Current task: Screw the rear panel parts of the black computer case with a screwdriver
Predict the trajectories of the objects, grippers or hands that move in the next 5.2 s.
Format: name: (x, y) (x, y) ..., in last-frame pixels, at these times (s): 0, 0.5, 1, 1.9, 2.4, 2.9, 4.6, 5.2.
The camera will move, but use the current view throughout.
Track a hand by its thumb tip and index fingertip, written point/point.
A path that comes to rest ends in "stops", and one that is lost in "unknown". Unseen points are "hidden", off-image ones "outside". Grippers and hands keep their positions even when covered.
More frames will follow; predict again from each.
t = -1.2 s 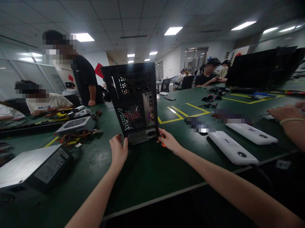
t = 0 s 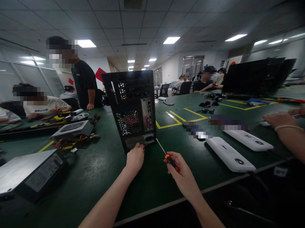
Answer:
orange and black screwdriver: (168, 158) (167, 158) (163, 163) (160, 163) (160, 163) (160, 163) (163, 134) (156, 165)
left hand: (144, 149)/(145, 149) (146, 149)/(145, 149) (142, 144)/(143, 145) (105, 151)/(109, 150) (93, 141)/(95, 138) (102, 148)/(104, 149) (120, 139)/(121, 136) (138, 145)/(140, 142)
right hand: (169, 164)/(167, 154) (167, 164)/(166, 154) (165, 167)/(162, 158) (161, 168)/(160, 160) (160, 169)/(159, 161) (162, 168)/(159, 160) (162, 133)/(162, 130) (159, 168)/(156, 162)

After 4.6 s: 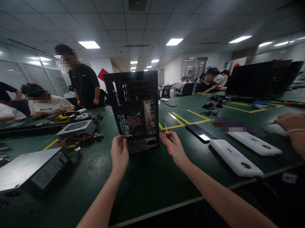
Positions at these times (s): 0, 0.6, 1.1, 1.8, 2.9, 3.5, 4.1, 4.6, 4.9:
orange and black screwdriver: (168, 136) (161, 167) (162, 169) (163, 172) (157, 166) (158, 162) (156, 162) stops
small silver screw: hidden (145, 144) (146, 147) (147, 153) (147, 149) (152, 150) hidden hidden hidden
left hand: (125, 140)/(125, 137) (142, 146)/(144, 144) (145, 147)/(146, 144) (148, 151)/(150, 147) (144, 147)/(149, 147) (147, 149)/(150, 147) (147, 149)/(150, 147) stops
right hand: (167, 135)/(166, 132) (164, 170)/(160, 164) (165, 173)/(161, 166) (164, 178)/(160, 171) (159, 168)/(156, 164) (160, 165)/(158, 162) (157, 163)/(156, 161) (155, 165)/(155, 162) (156, 163)/(155, 163)

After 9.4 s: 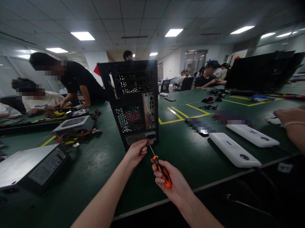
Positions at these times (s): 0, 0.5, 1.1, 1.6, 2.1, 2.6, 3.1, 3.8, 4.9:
orange and black screwdriver: (156, 159) (155, 161) (157, 159) (157, 156) (157, 156) (156, 156) (155, 155) (154, 155) (152, 152)
right hand: (159, 161)/(154, 160) (158, 162)/(154, 163) (158, 160)/(158, 159) (158, 158)/(158, 157) (159, 158)/(159, 157) (158, 157)/(158, 156) (157, 156)/(157, 155) (154, 156)/(154, 155) (156, 170)/(150, 160)

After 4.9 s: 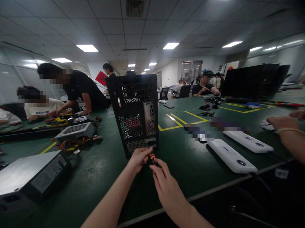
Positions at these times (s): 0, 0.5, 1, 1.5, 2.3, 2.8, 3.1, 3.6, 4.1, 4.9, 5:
left hand: (153, 147)/(153, 152) (151, 147)/(150, 152) (151, 147)/(152, 152) (151, 148)/(152, 152) (148, 150)/(153, 149) (140, 147)/(143, 146) (146, 153)/(149, 153) (148, 154)/(152, 147) (145, 153)/(149, 150) (136, 148)/(140, 149) (136, 148)/(140, 148)
right hand: (157, 176)/(150, 166) (155, 172)/(149, 165) (157, 172)/(151, 166) (155, 172)/(151, 164) (159, 179)/(151, 169) (157, 187)/(150, 172) (156, 187)/(151, 170) (154, 186)/(153, 170) (154, 178)/(151, 170) (156, 179)/(153, 176) (154, 181)/(153, 176)

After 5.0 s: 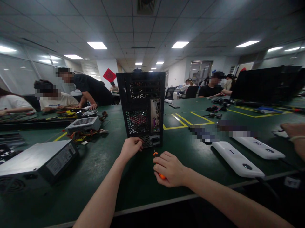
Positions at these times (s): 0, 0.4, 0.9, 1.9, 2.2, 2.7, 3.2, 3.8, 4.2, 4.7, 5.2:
left hand: (140, 143)/(144, 144) (140, 143)/(143, 144) (139, 143)/(142, 143) (132, 133)/(124, 128) (141, 142)/(143, 141) (152, 146)/(155, 146) stops
right hand: (157, 174)/(156, 170) (159, 168)/(157, 161) (157, 167)/(156, 161) (158, 167)/(156, 163) (157, 165)/(156, 158) (156, 167)/(155, 161) (156, 167)/(155, 160) (158, 166)/(156, 161) (159, 166)/(159, 165) stops

